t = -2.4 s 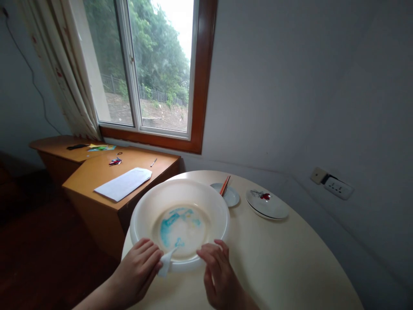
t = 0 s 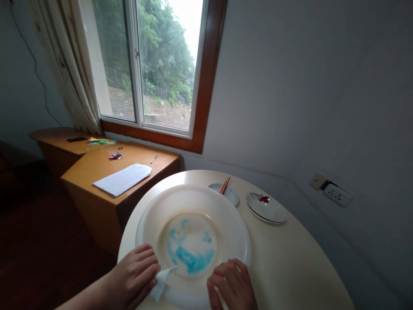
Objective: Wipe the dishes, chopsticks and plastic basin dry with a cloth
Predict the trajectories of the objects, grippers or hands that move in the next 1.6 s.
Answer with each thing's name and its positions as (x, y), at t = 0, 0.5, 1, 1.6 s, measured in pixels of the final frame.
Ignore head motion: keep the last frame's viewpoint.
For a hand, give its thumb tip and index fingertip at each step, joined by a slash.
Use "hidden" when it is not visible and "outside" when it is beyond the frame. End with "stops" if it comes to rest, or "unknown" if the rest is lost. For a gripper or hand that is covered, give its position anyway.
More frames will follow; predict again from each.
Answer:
white wiping cloth: (161, 282) (147, 278) (143, 272) (142, 262)
left hand: (155, 280)/(165, 279) (142, 280)/(152, 273) (136, 272)/(150, 266) (134, 264)/(147, 259)
right hand: (219, 279)/(213, 287) (222, 277)/(220, 295) (246, 264)/(250, 280) outside

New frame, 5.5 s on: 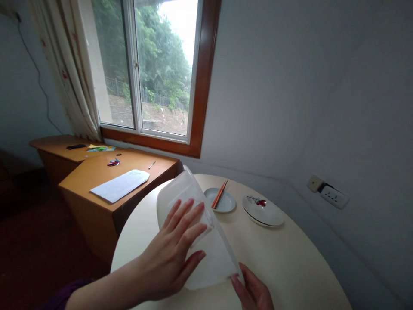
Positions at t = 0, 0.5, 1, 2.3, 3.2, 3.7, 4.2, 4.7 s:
translucent white plastic basin: (196, 231) (196, 229) (194, 226) (189, 227) (191, 221) (186, 215) (186, 220) (187, 220)
white wiping cloth: (188, 219) (191, 221) (188, 217) (183, 214) (183, 213) (182, 213) (181, 212) (179, 209)
left hand: (196, 248)/(213, 224) (209, 264)/(227, 235) (207, 246)/(218, 234) (200, 241)/(210, 214) (202, 239)/(210, 227) (204, 241)/(211, 225) (202, 240)/(210, 228) (201, 232)/(206, 216)

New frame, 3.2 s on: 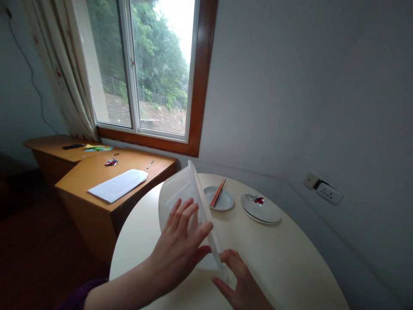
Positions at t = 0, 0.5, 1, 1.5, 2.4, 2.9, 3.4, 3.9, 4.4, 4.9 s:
translucent white plastic basin: (190, 220) (186, 214) (186, 218) (187, 219) (184, 220) (184, 217) (188, 209) (185, 204) (186, 205) (192, 217)
white wiping cloth: (183, 212) (182, 211) (181, 211) (179, 208) (177, 206) (178, 204) (190, 211) (190, 208) (189, 208) (187, 199)
left hand: (202, 237)/(210, 225) (204, 239)/(211, 223) (202, 238)/(210, 226) (201, 230)/(206, 214) (195, 226)/(202, 212) (190, 223)/(205, 206) (207, 251)/(218, 221) (206, 238)/(216, 215) (205, 240)/(216, 219) (202, 233)/(214, 208)
right hand: (216, 278)/(215, 265) (221, 265)/(216, 255) (207, 266)/(205, 239) (222, 268)/(212, 258) (202, 278)/(193, 243) (215, 280)/(211, 263) (214, 220)/(199, 215) (221, 242)/(201, 229) (212, 258)/(212, 255) (224, 285)/(212, 266)

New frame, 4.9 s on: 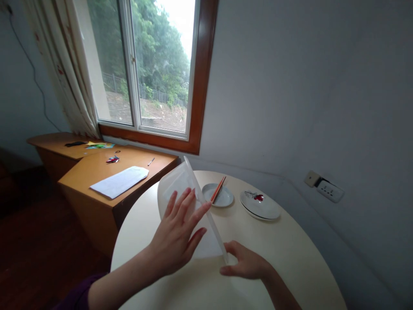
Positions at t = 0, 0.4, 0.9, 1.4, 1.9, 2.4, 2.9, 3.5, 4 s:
translucent white plastic basin: (190, 211) (191, 205) (192, 200) (197, 209) (187, 209) (199, 220) (206, 211) (209, 210) (211, 211)
white wiping cloth: (184, 193) (188, 208) (183, 221) (181, 213) (173, 212) (172, 199) (187, 232) (185, 229) (187, 221)
left hand: (199, 226)/(210, 202) (201, 246)/(213, 218) (190, 252)/(201, 236) (195, 251)/(202, 229) (193, 245)/(190, 223) (190, 239)/(183, 208) (187, 268)/(200, 257) (191, 228)/(179, 206) (184, 221)/(175, 197)
right hand: (219, 276)/(208, 259) (226, 246)/(208, 231) (214, 210)/(204, 199) (211, 205)/(202, 190) (202, 263)/(187, 206) (210, 242)/(195, 205) (218, 204)/(214, 178) (223, 199)/(220, 179) (227, 197)/(225, 178)

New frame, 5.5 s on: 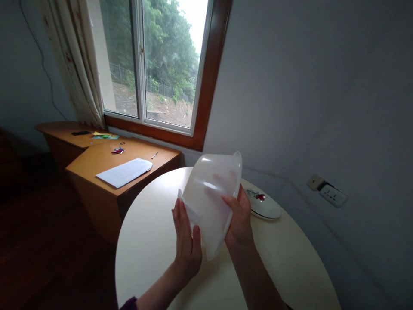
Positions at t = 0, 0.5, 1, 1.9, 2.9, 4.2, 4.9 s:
translucent white plastic basin: (212, 201) (217, 204) (228, 219) (222, 223) (222, 224) (224, 225) (226, 224)
white wiping cloth: (187, 209) (179, 217) (167, 197) (194, 163) (194, 169) (177, 184) (177, 217)
left hand: (195, 226)/(180, 204) (176, 210)/(188, 204) (166, 196)/(183, 193) (191, 176)/(200, 157) (194, 181)/(202, 174) (180, 194)/(185, 191) (174, 226)/(180, 220)
right hand: (221, 194)/(226, 176) (234, 200)/(242, 176) (269, 230)/(266, 199) (259, 225)/(253, 199) (258, 224)/(254, 198) (260, 235)/(256, 206) (258, 240)/(257, 206)

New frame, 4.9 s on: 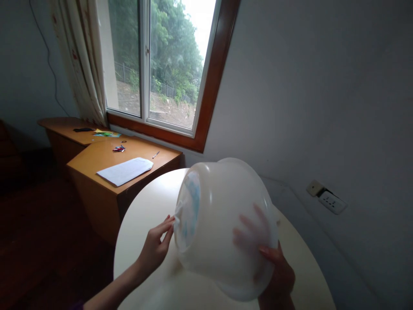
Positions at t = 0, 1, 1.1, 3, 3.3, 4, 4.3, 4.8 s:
translucent white plastic basin: (227, 226) (212, 221) (205, 221) (173, 177) (177, 172) (183, 170) stops
white wiping cloth: (178, 217) (166, 204) (161, 195) (143, 212) (143, 213) (143, 215) (140, 214) hidden
left hand: (175, 227)/(181, 220) (166, 212)/(170, 214) (163, 199)/(164, 206) (149, 207)/(144, 209) unknown
right hand: (260, 243)/(258, 209) (235, 246)/(227, 209) (224, 252)/(215, 213) (164, 195)/(160, 193) (169, 186)/(165, 186) (171, 179)/(171, 178) (180, 186)/(178, 178) (215, 212)/(218, 200)

